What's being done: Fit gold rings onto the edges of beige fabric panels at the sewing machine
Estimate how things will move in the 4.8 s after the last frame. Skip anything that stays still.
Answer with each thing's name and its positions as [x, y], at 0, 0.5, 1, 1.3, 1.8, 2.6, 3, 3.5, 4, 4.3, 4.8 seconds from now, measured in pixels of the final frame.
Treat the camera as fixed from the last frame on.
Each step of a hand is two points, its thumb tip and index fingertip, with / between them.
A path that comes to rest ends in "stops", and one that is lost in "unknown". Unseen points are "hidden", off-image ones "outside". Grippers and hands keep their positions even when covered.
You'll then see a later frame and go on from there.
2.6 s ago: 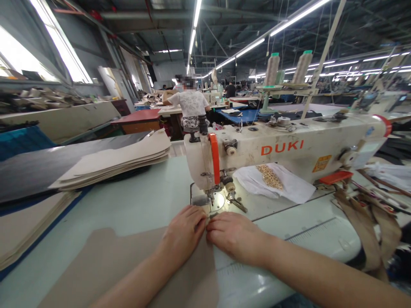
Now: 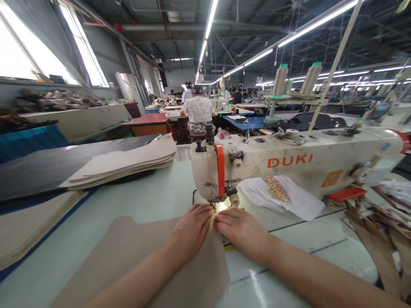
beige fabric panel: [148, 255] [142, 258] [150, 245] [149, 246] [147, 249] [67, 300] [91, 114] [125, 161] [129, 159] stops
beige fabric panel: [29, 224] [29, 224] [29, 224] [29, 224] [29, 224] [29, 224] [29, 224] [29, 224] outside outside hidden
left hand: [212, 217]/[218, 215] [211, 221]/[217, 216] [211, 216]/[216, 213] [211, 215]/[215, 212] [210, 216]/[215, 212] outside/[58, 289] [61, 133]/[76, 127] [142, 168]/[141, 160] [37, 234]/[40, 215] [13, 241]/[8, 255] outside
right hand: [217, 233]/[217, 231] [217, 238]/[219, 237] [217, 234]/[219, 233] [216, 233]/[218, 232] [216, 233]/[216, 233] [219, 236]/[216, 240] [219, 235]/[216, 240] [220, 231]/[218, 238] [220, 234]/[218, 241] [222, 237]/[215, 239] [222, 243]/[216, 241]

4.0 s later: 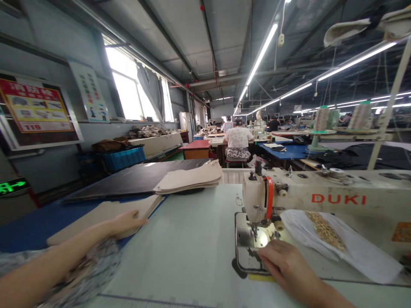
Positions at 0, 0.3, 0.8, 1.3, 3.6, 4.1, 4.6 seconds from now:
beige fabric panel: [103, 218] [76, 232] hidden [189, 287] [218, 242] [214, 239] [210, 251]
white bag of gold rings: [331, 239] [331, 239] [331, 239] [331, 239] hidden hidden [318, 227]
left hand: [149, 216]/[149, 204] [140, 216]/[135, 224] [130, 223]/[146, 204] outside [246, 250]/[245, 253] [245, 253]/[244, 257] [248, 251]/[247, 254]
right hand: [264, 256]/[262, 263] [266, 259]/[259, 261] [266, 266]/[260, 263] [244, 292]/[233, 270] unknown

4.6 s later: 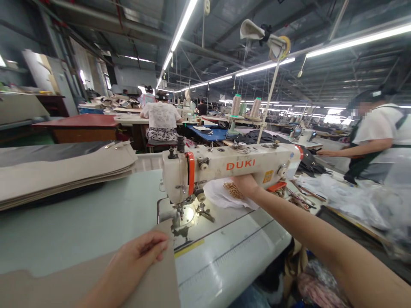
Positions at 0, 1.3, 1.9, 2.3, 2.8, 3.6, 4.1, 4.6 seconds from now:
beige fabric panel: [96, 281] [108, 265] [108, 265] [108, 266] [97, 279] outside stops
small gold ring: hidden hidden hidden hidden [238, 197] [168, 237] stops
left hand: [169, 242]/[169, 245] [166, 244]/[166, 246] [165, 243]/[164, 244] [165, 245]/[166, 246] [167, 244]/[168, 247] [158, 246]/[159, 251] [161, 245]/[162, 246] [168, 242]/[168, 243]
right hand: [232, 181]/[230, 179] [219, 218]/[221, 198] [229, 205]/[226, 201] [242, 199]/[240, 202] [242, 200]/[236, 197] [169, 240]/[169, 237] [171, 237]/[172, 235] [173, 239]/[171, 236]

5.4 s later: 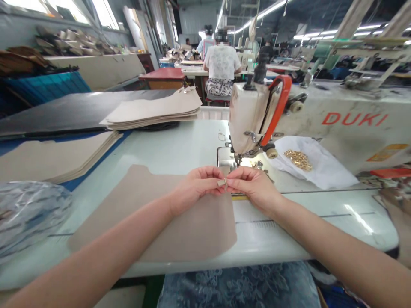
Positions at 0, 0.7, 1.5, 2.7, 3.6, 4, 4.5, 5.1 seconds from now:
beige fabric panel: [157, 214] [157, 214] [157, 214] [154, 212] [157, 216] [161, 212] stops
left hand: [227, 183]/[224, 181] [216, 186]/[215, 186] [222, 181]/[215, 181] [215, 195]/[220, 173] [222, 180]/[224, 188] stops
right hand: [225, 182]/[229, 179] [226, 184]/[226, 190] [226, 183]/[226, 182] [231, 182]/[230, 186] unknown

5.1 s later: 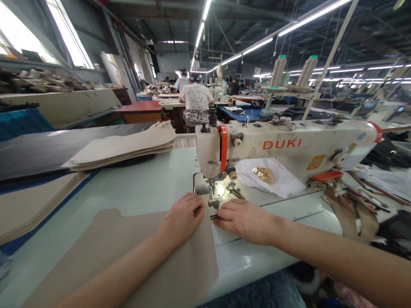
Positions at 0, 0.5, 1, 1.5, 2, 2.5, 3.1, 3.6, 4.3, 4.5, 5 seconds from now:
beige fabric panel: [134, 254] [134, 250] [134, 243] [135, 242] [135, 243] [135, 243] [133, 247] [130, 251] [142, 240] [153, 230] [158, 217]
left hand: [199, 207]/[203, 213] [202, 207]/[202, 214] [204, 205]/[205, 212] [204, 204]/[205, 211] [205, 205]/[205, 212] [205, 205]/[205, 212] [204, 207]/[207, 211] [202, 208]/[208, 211] [205, 207]/[210, 209] [210, 200]/[215, 201] [211, 193]/[215, 195]
right hand: [221, 227]/[219, 226] [207, 229]/[207, 229] [207, 230]/[207, 230] [207, 230]/[208, 230] [206, 229]/[208, 229] [206, 227]/[206, 228] [207, 219]/[207, 220] [206, 218]/[208, 221] [210, 217]/[212, 217] [215, 210]/[216, 210] [216, 204]/[215, 204]

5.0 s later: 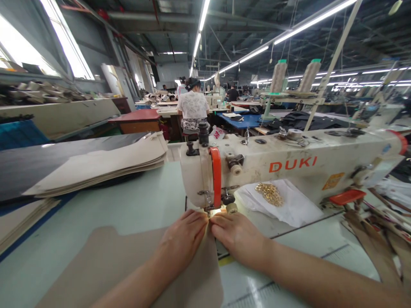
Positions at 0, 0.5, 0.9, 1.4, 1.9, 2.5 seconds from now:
right hand: [214, 237]/[213, 236] [215, 236]/[214, 235] [212, 246]/[214, 244] [212, 247]/[214, 245] [212, 241]/[215, 241] [213, 243]/[215, 242]

